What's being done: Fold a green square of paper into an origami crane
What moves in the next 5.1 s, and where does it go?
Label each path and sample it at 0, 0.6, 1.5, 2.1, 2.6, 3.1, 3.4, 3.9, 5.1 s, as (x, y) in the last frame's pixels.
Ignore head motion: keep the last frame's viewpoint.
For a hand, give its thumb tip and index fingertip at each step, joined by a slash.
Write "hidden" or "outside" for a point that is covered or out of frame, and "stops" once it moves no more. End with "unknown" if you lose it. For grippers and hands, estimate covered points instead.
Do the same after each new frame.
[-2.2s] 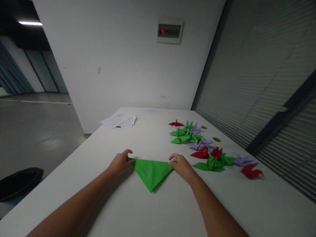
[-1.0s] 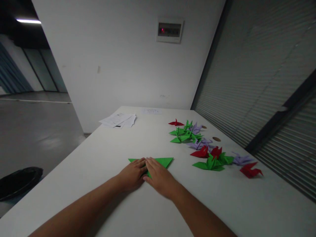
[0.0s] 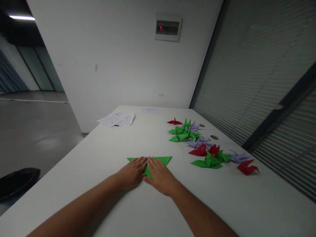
green square sheet of origami paper: (150, 167) (150, 167) (151, 166) (151, 167) (151, 167) (152, 166) (153, 166) (150, 164) (148, 160)
left hand: (144, 176)/(149, 162) (145, 175)/(149, 163) (143, 176)/(147, 163) (137, 173)/(140, 161) (139, 173)/(143, 159) (145, 178)/(151, 167) (146, 177)/(154, 168) (143, 164)/(146, 163) (132, 150)/(131, 151)
right hand: (143, 179)/(146, 161) (148, 174)/(152, 159) (159, 165)/(165, 154) (159, 165)/(165, 154) (159, 165)/(165, 154) (159, 164)/(164, 154) (159, 164)/(164, 154) (159, 158)/(165, 150) (161, 159)/(162, 158)

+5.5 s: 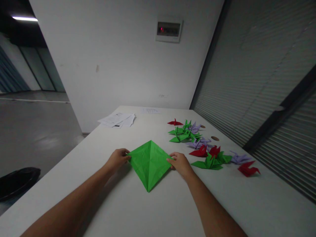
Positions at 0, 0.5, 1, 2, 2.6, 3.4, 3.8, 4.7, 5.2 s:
left hand: (130, 157)/(131, 156) (130, 161)/(133, 157) (143, 171)/(147, 161) (142, 172)/(143, 158) (138, 170)/(140, 157) (134, 169)/(136, 156) (133, 164)/(136, 154) (130, 163)/(136, 154) (132, 160)/(133, 151)
right hand: (166, 159)/(168, 158) (168, 163)/(171, 160) (149, 174)/(149, 159) (155, 172)/(158, 157) unknown

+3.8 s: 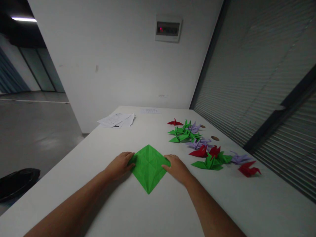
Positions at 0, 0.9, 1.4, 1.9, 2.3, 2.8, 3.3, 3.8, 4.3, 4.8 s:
green square sheet of origami paper: (149, 167) (149, 166) (149, 168) (149, 165) (149, 168) (150, 167) (149, 170) (147, 177) stops
left hand: (133, 165)/(136, 155) (129, 164)/(135, 155) (131, 161)/(132, 152) (133, 162)/(135, 150) (133, 163)/(136, 150) (130, 161)/(133, 151) (126, 163)/(131, 162) (124, 164)/(133, 165) (144, 179)/(150, 169) (145, 183)/(150, 166)
right hand: (164, 166)/(162, 157) (164, 167)/(163, 160) (165, 167)/(163, 158) (165, 163)/(165, 154) (167, 161)/(166, 155) (168, 164)/(164, 158) (168, 168)/(160, 165) (170, 173)/(156, 171) (173, 178)/(156, 173) (151, 178)/(148, 162)

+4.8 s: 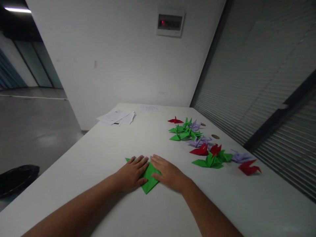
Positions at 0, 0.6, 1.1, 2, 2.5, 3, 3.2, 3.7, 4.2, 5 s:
green square sheet of origami paper: (149, 174) (147, 172) (147, 172) (148, 173) (151, 165) (152, 169) (151, 169) (150, 164) stops
left hand: (146, 181)/(150, 164) (144, 177)/(144, 159) (139, 174)/(139, 157) (137, 167)/(140, 151) (137, 166)/(142, 165) (138, 174)/(143, 176) (137, 171)/(142, 171) (133, 160)/(133, 151) (131, 157)/(130, 157) (132, 157)/(130, 156)
right hand: (152, 176)/(149, 161) (148, 186)/(148, 163) (157, 183)/(156, 161) (159, 171)/(152, 168) (160, 161)/(161, 150) (167, 159)/(168, 156) (168, 164)/(169, 164) (168, 162)/(169, 161) stops

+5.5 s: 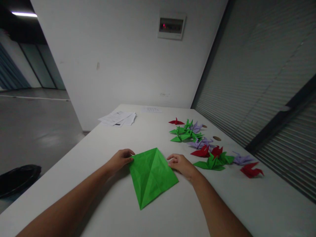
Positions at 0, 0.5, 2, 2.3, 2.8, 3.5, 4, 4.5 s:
green square sheet of origami paper: (151, 174) (151, 167) (149, 188) (148, 188) (147, 188) (145, 190) (144, 185) (146, 171)
left hand: (135, 159)/(135, 157) (136, 158)/(134, 153) (136, 174)/(144, 170) (138, 172)/(144, 171) (141, 171)/(143, 175) (138, 172)/(149, 169) (137, 168)/(143, 168) (136, 160)/(138, 150)
right hand: (167, 166)/(167, 161) (165, 163)/(166, 158) (163, 177)/(155, 169) (160, 174)/(154, 173) (158, 176)/(149, 167) (153, 177)/(143, 156) (152, 169)/(148, 155) (154, 163)/(154, 162)

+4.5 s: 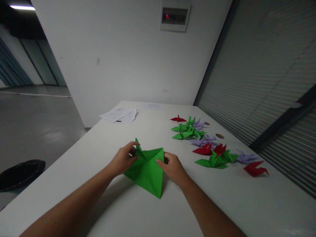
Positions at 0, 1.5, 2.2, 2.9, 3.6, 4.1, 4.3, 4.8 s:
green square sheet of origami paper: (147, 169) (149, 150) (149, 148) (148, 155) (147, 157) (141, 151) stops
left hand: (137, 157)/(140, 147) (139, 151)/(132, 143) (144, 158)/(143, 151) (139, 154)/(144, 151) (139, 153)/(144, 149) (136, 148)/(138, 145) (138, 149)/(140, 145) (145, 154)/(141, 147)
right hand: (156, 161)/(156, 160) (158, 158)/(162, 150) (155, 158)/(159, 150) (158, 163)/(158, 153) (157, 158)/(158, 150) (148, 163)/(152, 150) (149, 162)/(149, 158) (156, 158)/(154, 164)

